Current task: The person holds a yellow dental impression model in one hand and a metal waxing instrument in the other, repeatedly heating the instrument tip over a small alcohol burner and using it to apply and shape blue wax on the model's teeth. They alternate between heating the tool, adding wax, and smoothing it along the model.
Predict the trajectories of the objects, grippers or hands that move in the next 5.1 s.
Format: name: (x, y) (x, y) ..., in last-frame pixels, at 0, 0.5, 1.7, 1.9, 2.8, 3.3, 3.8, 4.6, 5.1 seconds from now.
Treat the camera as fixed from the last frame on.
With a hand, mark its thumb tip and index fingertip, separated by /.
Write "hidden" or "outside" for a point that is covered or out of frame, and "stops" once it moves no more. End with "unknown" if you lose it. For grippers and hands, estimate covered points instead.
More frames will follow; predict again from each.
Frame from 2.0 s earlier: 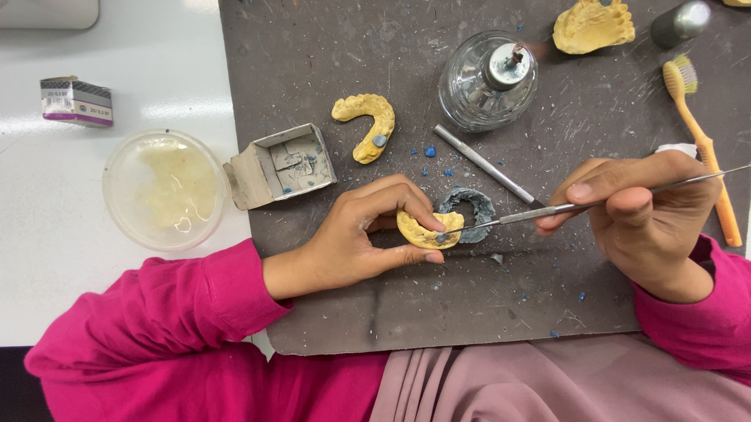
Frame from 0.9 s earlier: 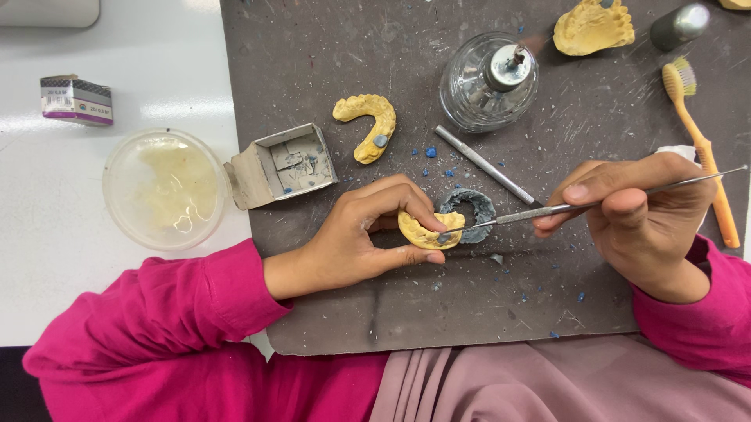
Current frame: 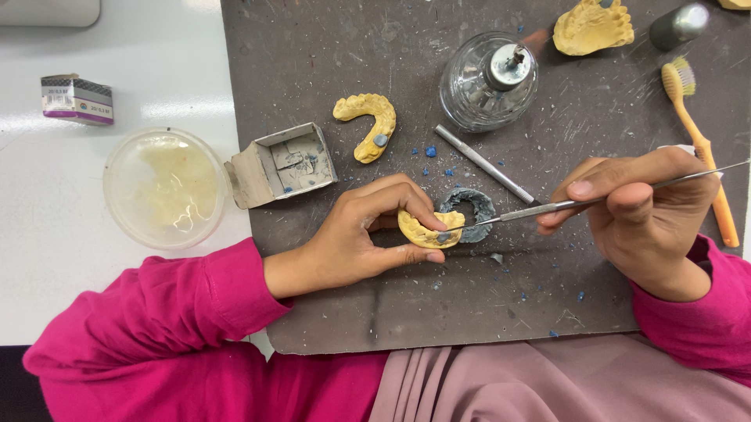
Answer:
yellow dental model with blue wax: (429, 232) (429, 232) (429, 232) (429, 232) (430, 231) (430, 230) (430, 230) (427, 224) (427, 217)
thin metal waxing instrument: (601, 199) (596, 201) (601, 198) (605, 197) (598, 193) (598, 192) (601, 190) (631, 158) (603, 168)
left hand: (435, 258)/(434, 227) (435, 260)/(436, 227) (434, 259)/(435, 227) (433, 258)/(436, 227) (434, 259)/(435, 226) (434, 258)/(436, 226) (434, 257)/(437, 226) (431, 251)/(434, 217) (427, 246)/(428, 207)
right hand: (635, 203)/(598, 187) (631, 208)/(593, 189) (635, 201)/(598, 185) (639, 199)/(603, 185) (639, 187)/(603, 176) (638, 187)/(605, 174) (639, 185)/(606, 173) (703, 133)/(642, 161) (584, 136)/(602, 152)

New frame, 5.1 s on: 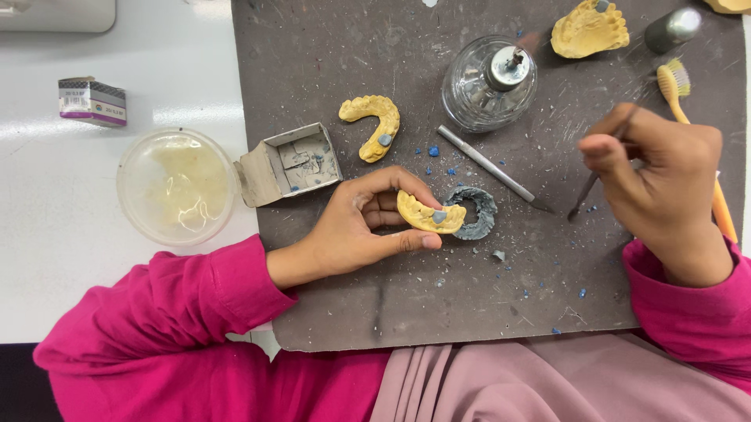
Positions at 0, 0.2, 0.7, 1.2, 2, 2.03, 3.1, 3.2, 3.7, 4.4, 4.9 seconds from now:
yellow dental model with blue wax: (431, 216) (431, 210) (432, 206) (432, 221) (434, 242) (434, 242) (429, 264) stops
thin metal waxing instrument: (602, 164) (588, 148) (583, 161) stops
silver craft knife: (494, 169) (494, 169) (494, 169) (584, 139) (637, 292) (636, 301) (552, 333) (544, 335) (533, 344) stops
left hand: (430, 244)/(431, 206) (428, 241)/(426, 203) (427, 234)/(419, 202) (431, 247)/(427, 212) (445, 268)/(428, 234) (445, 269)/(428, 235) (437, 292)/(422, 255) (438, 296)/(421, 259) (435, 301)/(418, 264) (435, 297)/(420, 260) (435, 295)/(420, 258)
right hand: (583, 136)/(601, 152) (554, 136)/(599, 147) (515, 202)/(534, 179) (564, 210)/(555, 189) (545, 278)/(558, 260) (550, 286)/(560, 268) (483, 290)/(514, 285) (480, 292)/(511, 288) (470, 299)/(499, 293) (469, 295)/(498, 291) (465, 295)/(496, 291)

